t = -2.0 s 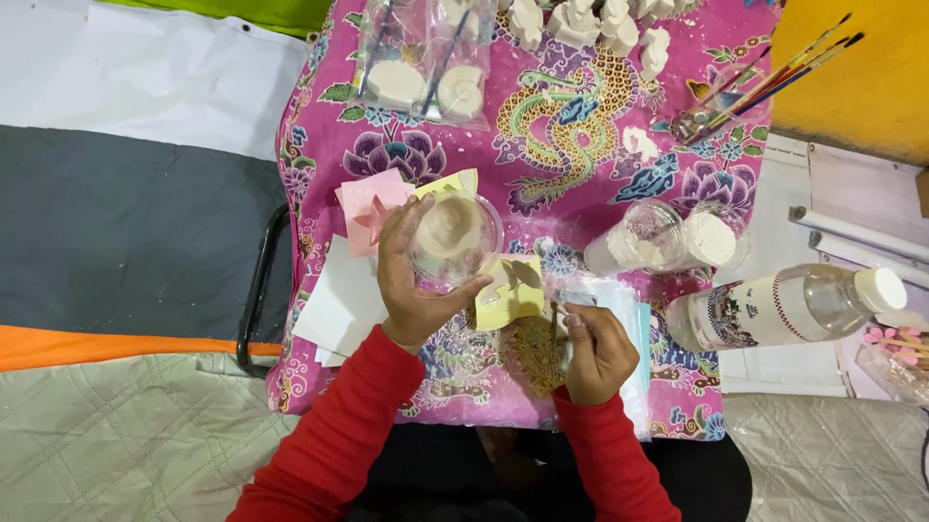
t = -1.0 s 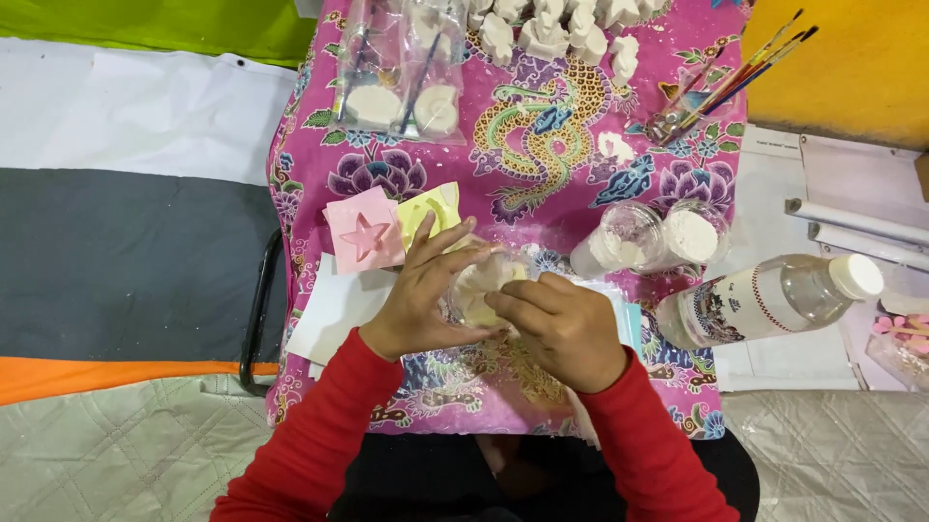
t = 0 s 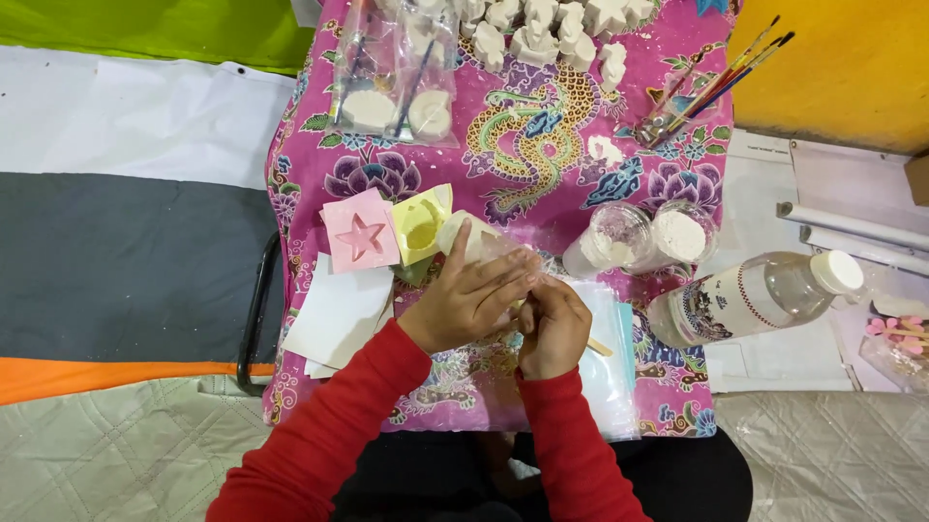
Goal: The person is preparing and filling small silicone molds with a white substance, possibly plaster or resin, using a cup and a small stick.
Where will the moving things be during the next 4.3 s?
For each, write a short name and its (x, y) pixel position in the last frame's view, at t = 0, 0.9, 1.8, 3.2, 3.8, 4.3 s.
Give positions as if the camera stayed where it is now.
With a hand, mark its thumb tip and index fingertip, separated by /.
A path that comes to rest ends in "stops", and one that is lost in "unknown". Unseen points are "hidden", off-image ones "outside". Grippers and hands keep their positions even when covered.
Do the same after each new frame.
clear plastic mixing cup: (483, 249) (427, 221) (426, 224) (435, 228) (436, 230) (480, 270)
clear plastic spoon: hidden (536, 286) (512, 293) (532, 292) (538, 290) (494, 287)
left hand: (521, 297)/(538, 274) (465, 255)/(397, 190) (464, 259)/(398, 192) (470, 266)/(404, 196) (472, 269)/(408, 198) (512, 326)/(497, 255)
right hand: (543, 286)/(535, 278) (597, 307)/(589, 296) (542, 311)/(531, 308) (567, 303)/(554, 300) (574, 306)/(563, 302) (520, 300)/(501, 296)

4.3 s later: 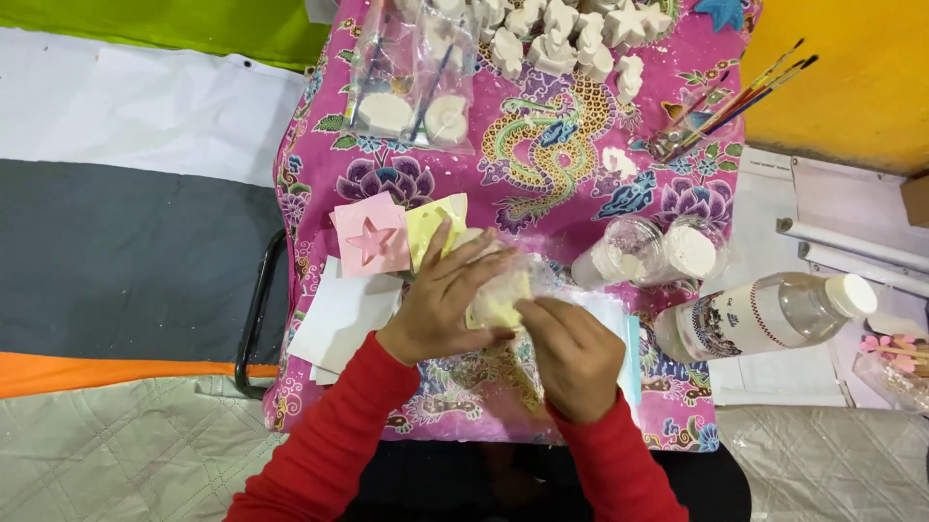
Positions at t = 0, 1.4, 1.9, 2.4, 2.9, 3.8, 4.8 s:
clear plastic mixing cup: (493, 276) (514, 257) (519, 261) (504, 253) (426, 228) (433, 240) (490, 274)
clear plastic spoon: (508, 294) hidden hidden (545, 263) (537, 300) (525, 305) hidden
left hand: (524, 333)/(512, 262) (539, 319)/(546, 266) (535, 313)/(559, 262) (517, 296)/(522, 220) (462, 269)/(402, 198) (465, 280)/(405, 205) (525, 327)/(520, 261)
right hand: (534, 308)/(515, 303) (537, 296)/(532, 298) (539, 291)/(530, 294) (603, 284)/(592, 273) (575, 320)/(568, 311) (558, 324)/(547, 320) (529, 289)/(518, 291)

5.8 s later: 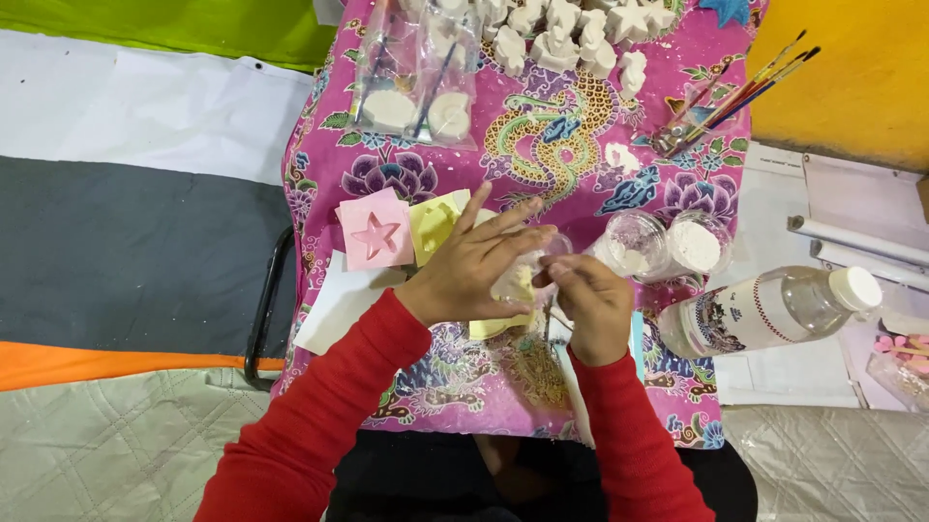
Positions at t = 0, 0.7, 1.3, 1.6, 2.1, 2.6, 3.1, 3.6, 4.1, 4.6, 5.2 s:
clear plastic mixing cup: (518, 255) (420, 223) (419, 226) (420, 226) (419, 222) (418, 223) (441, 235) (511, 260) (554, 208) (560, 224) (563, 231)
clear plastic spoon: (537, 273) (525, 300) (516, 299) (516, 303) (536, 324) (528, 322) (539, 291) (551, 302) (563, 313) (569, 304) (575, 295)
left hand: (533, 304)/(549, 237) (448, 260)/(391, 189) (449, 269)/(390, 196) (448, 269)/(389, 194) (446, 267)/(387, 191) (446, 267)/(387, 191) (467, 279)/(420, 195) (511, 298)/(481, 218) (580, 248)/(546, 172) (577, 260)/(551, 187) (548, 260)/(529, 200)
right hand: (563, 269)/(550, 260) (561, 319)/(552, 313) (549, 317)/(537, 313) (557, 317)/(544, 315) (577, 351)/(562, 345) (564, 346)/(553, 342) (594, 333)/(584, 325) (606, 326)/(601, 311) (565, 323)/(567, 308) (541, 315)/(545, 295) (535, 311)/(538, 292)

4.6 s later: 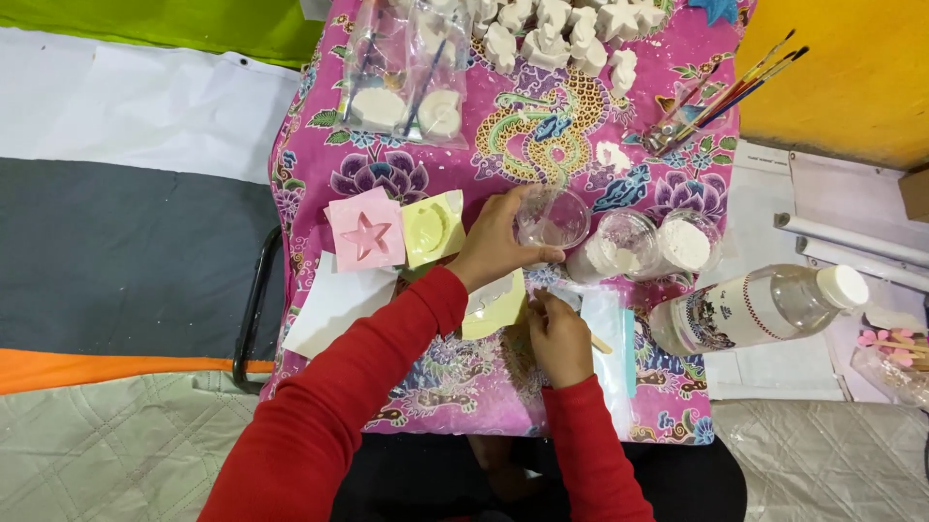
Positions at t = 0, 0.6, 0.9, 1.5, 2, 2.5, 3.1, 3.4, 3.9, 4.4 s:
left hand: (568, 259)/(541, 185) (539, 259)/(519, 198) (475, 295)/(466, 276) (469, 320)/(460, 288) (469, 303)/(469, 298) (463, 306)/(466, 298) (466, 310)/(467, 306) (468, 292)/(464, 292) (462, 306)/(461, 289) (459, 298)/(458, 280)
right hand: (532, 314)/(536, 294) (526, 310)/(529, 291) (523, 308)/(532, 288) (525, 316)/(530, 286) (532, 312)/(543, 283) (530, 306)/(541, 280) (532, 315)/(549, 279) (535, 324)/(549, 289) (533, 317)/(545, 283) (534, 324)/(540, 298)

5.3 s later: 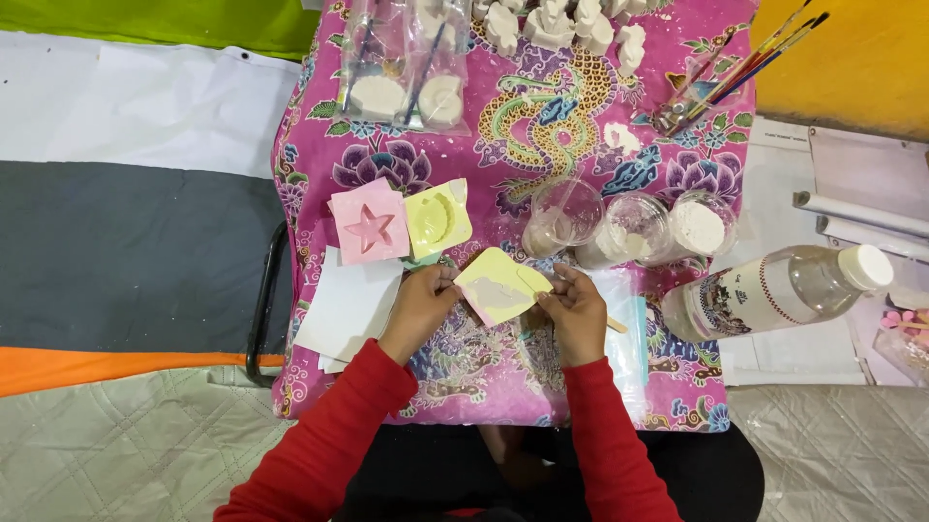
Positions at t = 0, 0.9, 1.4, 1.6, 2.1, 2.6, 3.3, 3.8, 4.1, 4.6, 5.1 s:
yellow silicone mold with irregular cavity: (499, 286) (500, 282) (499, 292) (496, 295) (494, 298) (489, 301) (488, 302) (490, 304) (494, 301) (492, 297) (491, 294)
right hand: (543, 295)/(559, 266) (543, 293)/(563, 262) (542, 303)/(564, 269) (541, 312)/(561, 276) (535, 316)/(539, 293) (526, 330)/(532, 307) (526, 319)/(532, 298) (526, 326)/(533, 300) (521, 312)/(522, 282) (519, 311)/(516, 283) (525, 310)/(525, 284)

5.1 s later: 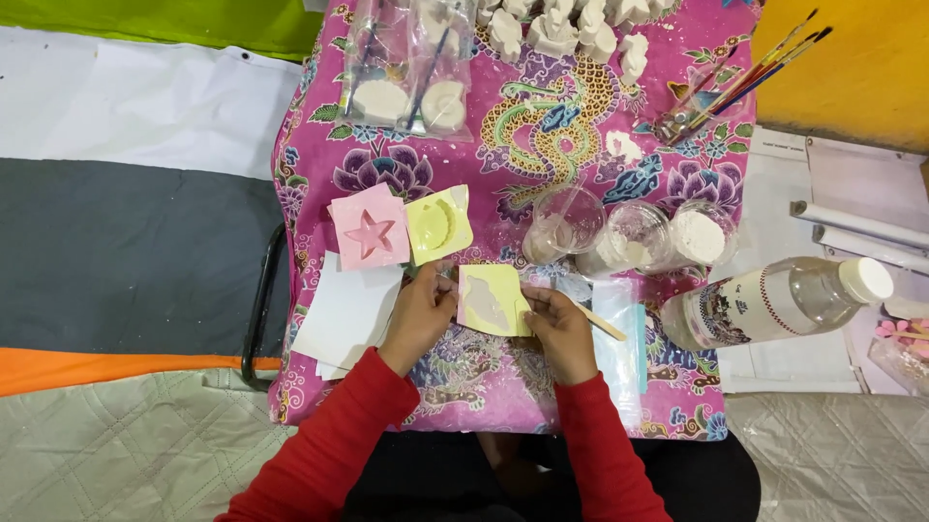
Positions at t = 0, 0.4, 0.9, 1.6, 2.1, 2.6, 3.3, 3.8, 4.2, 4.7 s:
left hand: (452, 297)/(450, 269) (456, 306)/(449, 272) (447, 296)/(452, 283) (446, 300)/(451, 286) (450, 303)/(452, 283) (452, 300)/(450, 277) (456, 303)/(451, 275) (451, 291)/(454, 284) stops
right hand: (527, 315)/(527, 290) (531, 305)/(540, 279) (533, 320)/(547, 288) (531, 327)/(546, 290) (526, 326)/(539, 293) (533, 325)/(543, 293) (534, 321)/(545, 290) (533, 319)/(550, 287) (536, 306)/(555, 275) (535, 292)/(542, 269)

